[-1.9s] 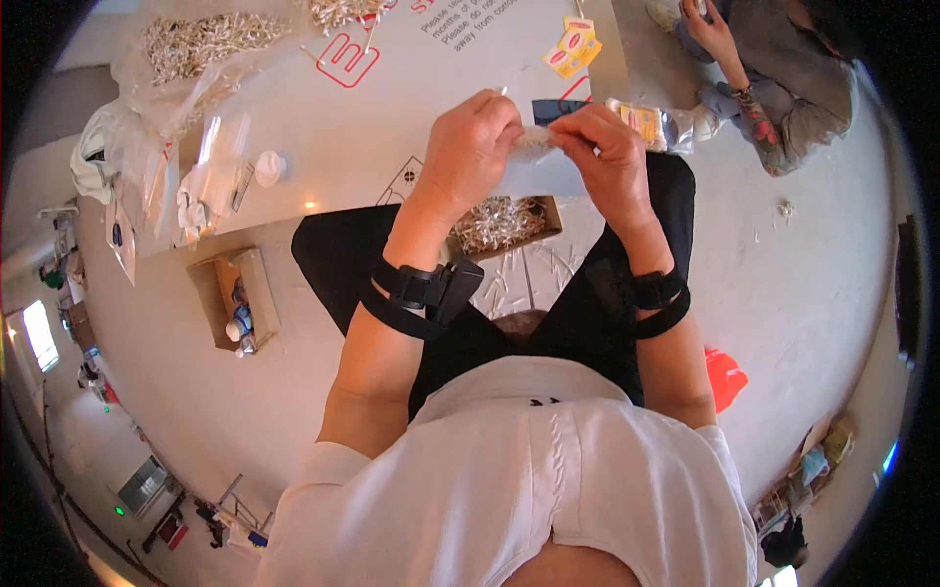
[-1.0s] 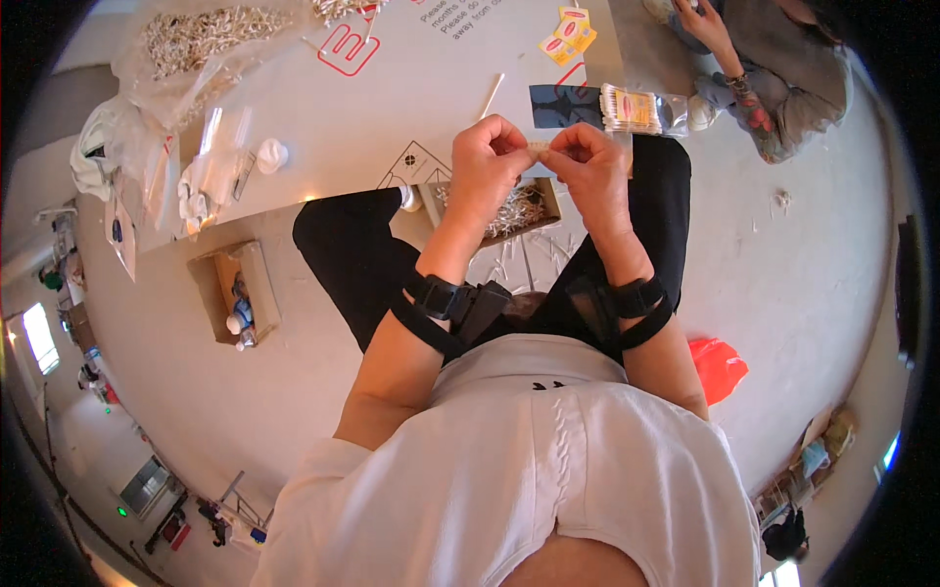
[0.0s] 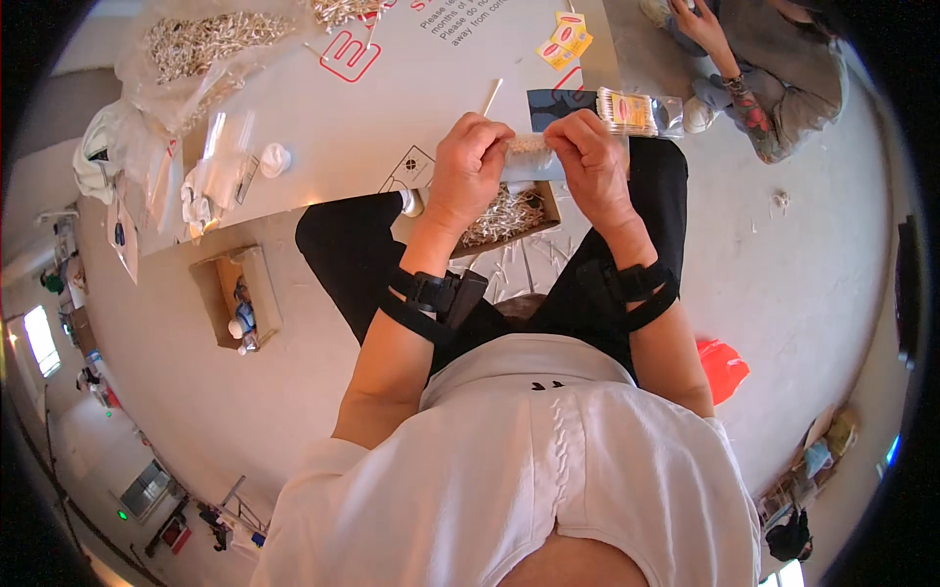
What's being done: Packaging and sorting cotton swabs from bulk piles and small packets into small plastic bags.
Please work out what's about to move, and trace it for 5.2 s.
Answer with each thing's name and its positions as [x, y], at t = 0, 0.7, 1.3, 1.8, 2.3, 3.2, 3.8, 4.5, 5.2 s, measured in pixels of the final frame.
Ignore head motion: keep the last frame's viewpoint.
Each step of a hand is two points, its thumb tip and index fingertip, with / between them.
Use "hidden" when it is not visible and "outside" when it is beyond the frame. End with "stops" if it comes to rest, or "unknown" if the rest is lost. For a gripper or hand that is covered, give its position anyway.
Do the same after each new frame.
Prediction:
small clear bag of cotton swabs: [529, 150] [533, 149] [529, 148] [523, 145] [523, 168] [541, 227] [546, 247] [560, 230] [589, 240]
left hand: [502, 145]/[508, 136] [516, 147]/[516, 141] [506, 166]/[512, 145] [524, 210]/[539, 149] [503, 177]/[508, 151] [520, 208]/[528, 206] [514, 235]/[521, 230] [522, 204]/[526, 206] [588, 215]/[575, 218]
right hand: [555, 138]/[557, 135] [546, 150]/[552, 143] [542, 162]/[547, 157] [548, 182]/[549, 182] [548, 178]/[555, 174] [549, 212]/[551, 203] [580, 234]/[587, 231] [592, 206]/[587, 198] [619, 204]/[611, 207]

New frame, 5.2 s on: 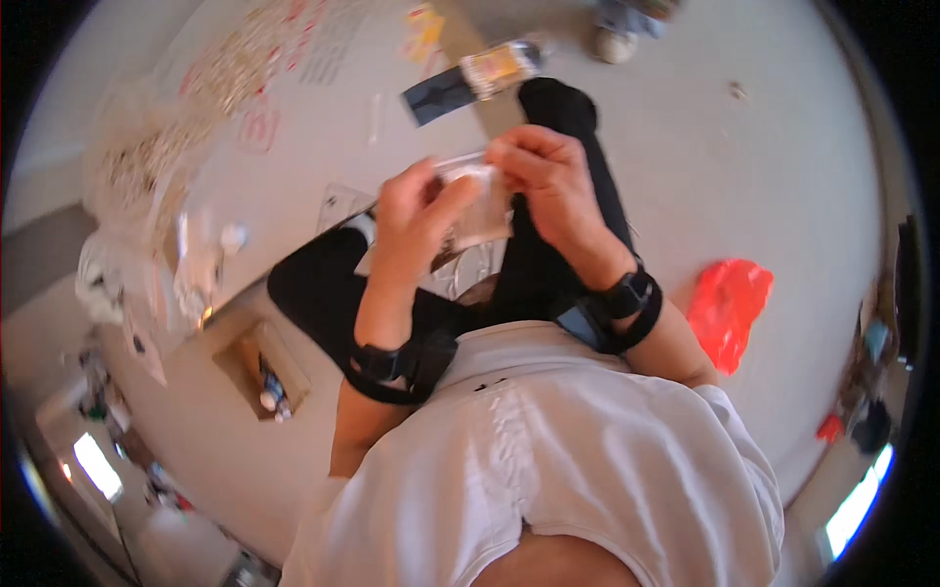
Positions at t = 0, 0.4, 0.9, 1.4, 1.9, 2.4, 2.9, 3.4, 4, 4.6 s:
small clear bag of cotton swabs: [477, 203] [682, 207] hidden hidden hidden hidden hidden hidden hidden hidden
small clear bag of cotton swabs: hidden hidden hidden outside outside outside outside outside outside [418, 149]
left hand: [462, 180]/[459, 189] [451, 160]/[453, 151] [420, 158]/[421, 158] [355, 176]/[354, 176] [293, 17]/[292, 18] outside outside outside [333, 16]/[337, 20] [396, 182]/[389, 168]
right hand: [488, 154]/[485, 162] [689, 231]/[683, 236] [716, 306]/[715, 304] [574, 142]/[569, 137] [433, 129]/[431, 130] [463, 33]/[455, 34] [452, 7]/[446, 8] outside outside [389, 174]/[377, 162]

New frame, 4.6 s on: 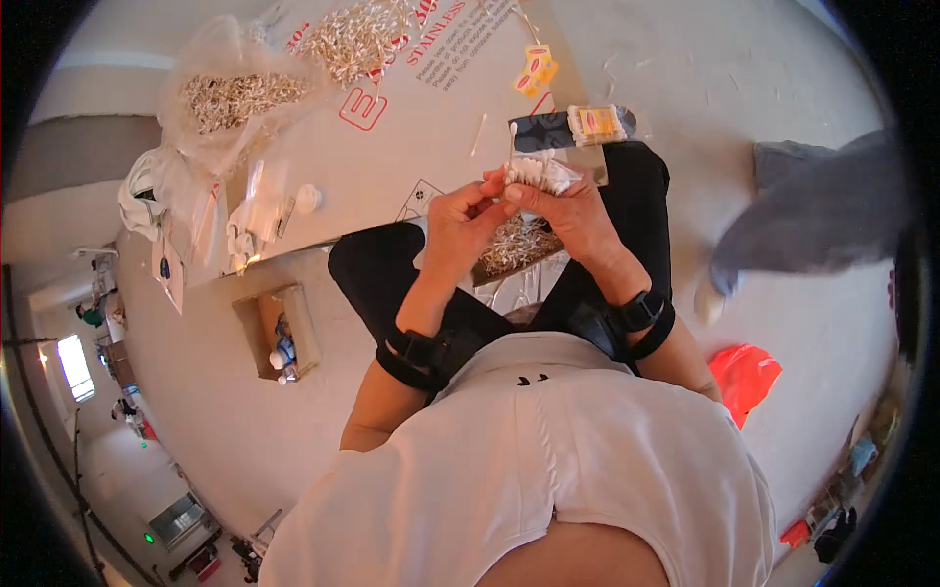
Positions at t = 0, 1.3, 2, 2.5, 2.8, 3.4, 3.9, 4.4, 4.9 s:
small clear bag of cotton swabs: [540, 178] [506, 198] [511, 184] [520, 169] [526, 176] [535, 154] [541, 159] [550, 153] [551, 152]
pair of cotton swabs: hidden [474, 162] [420, 164] [440, 164] [447, 164] [469, 165] [493, 163] stops
left hand: [504, 197]/[500, 183] [462, 139]/[467, 140] [419, 146]/[413, 147] [436, 166]/[435, 161] [444, 168]/[445, 162] [455, 170]/[460, 161] [490, 163]/[493, 156] [490, 166]/[489, 137] [483, 166]/[479, 127]
right hand: [509, 189]/[499, 176] [503, 218]/[494, 216] [508, 205]/[499, 201] [515, 190]/[505, 183] [516, 192]/[506, 186] [514, 172]/[501, 159] [517, 177]/[502, 157] [523, 170]/[506, 150] [526, 169]/[506, 152]

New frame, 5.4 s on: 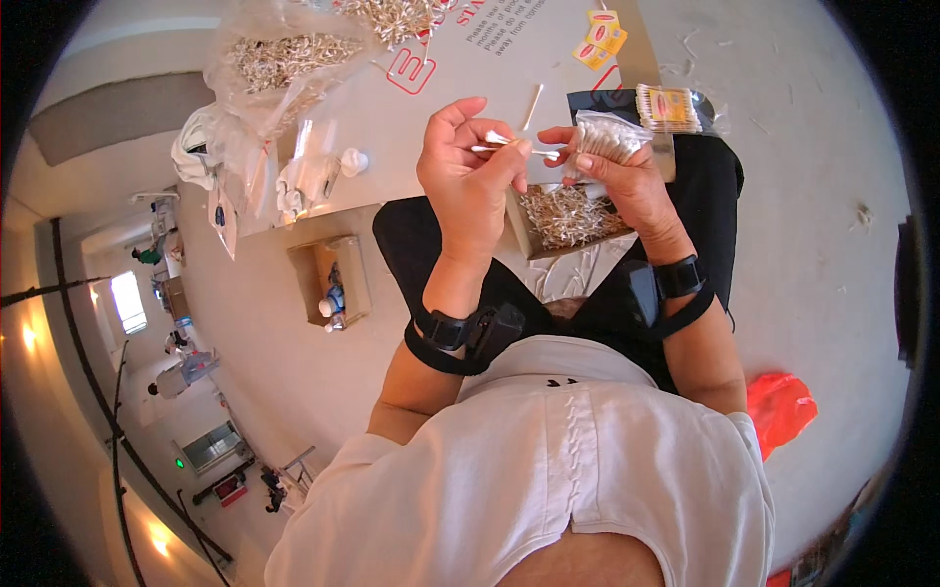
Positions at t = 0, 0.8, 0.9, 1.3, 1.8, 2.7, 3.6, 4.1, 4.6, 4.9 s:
small clear bag of cotton swabs: [608, 142] [610, 142] [609, 143] [625, 129] [615, 122] [598, 127] stops
pair of cotton swabs: [515, 148] [480, 143] [480, 145] [515, 184] hidden hidden hidden hidden hidden hidden
left hand: [523, 144]/[482, 103] [457, 140]/[470, 105] [456, 141]/[469, 105] [528, 191]/[526, 165] [492, 156]/[490, 153] [438, 37]/[433, 40] [451, 32]/[447, 37] [457, 40]/[447, 40] [482, 68]/[474, 67] [479, 79]/[474, 76]
right hand: [580, 154]/[560, 140] [579, 157]/[562, 137] [578, 156]/[561, 136] [595, 141]/[583, 123] [590, 131]/[579, 126] [572, 142]/[566, 124] [569, 146]/[564, 136] stops

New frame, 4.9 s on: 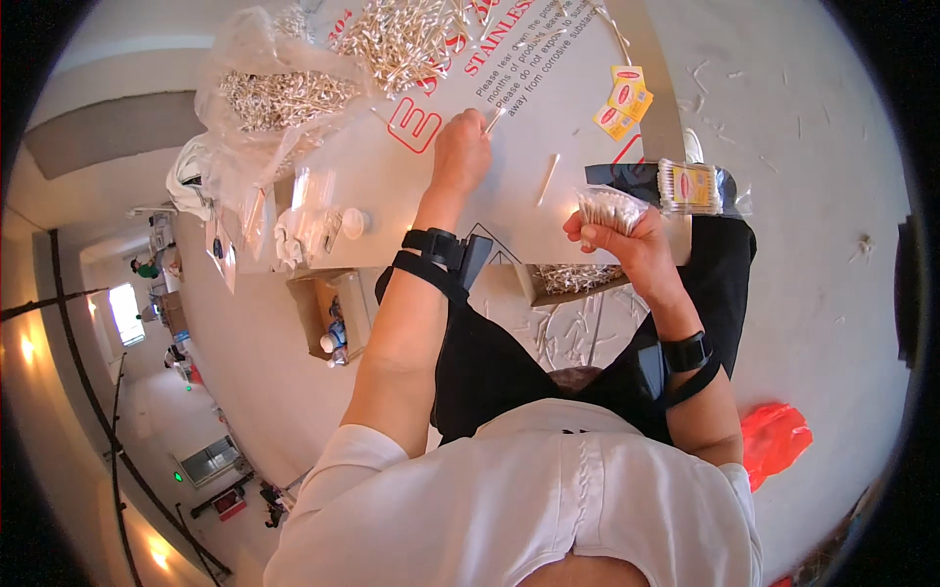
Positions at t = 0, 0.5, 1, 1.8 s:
few loose cotton swabs: [495, 119] [525, 153] [561, 186] [555, 201]
left hand: [487, 135]/[482, 131] [526, 167]/[519, 165] [552, 199]/[554, 189] [537, 201]/[545, 198]

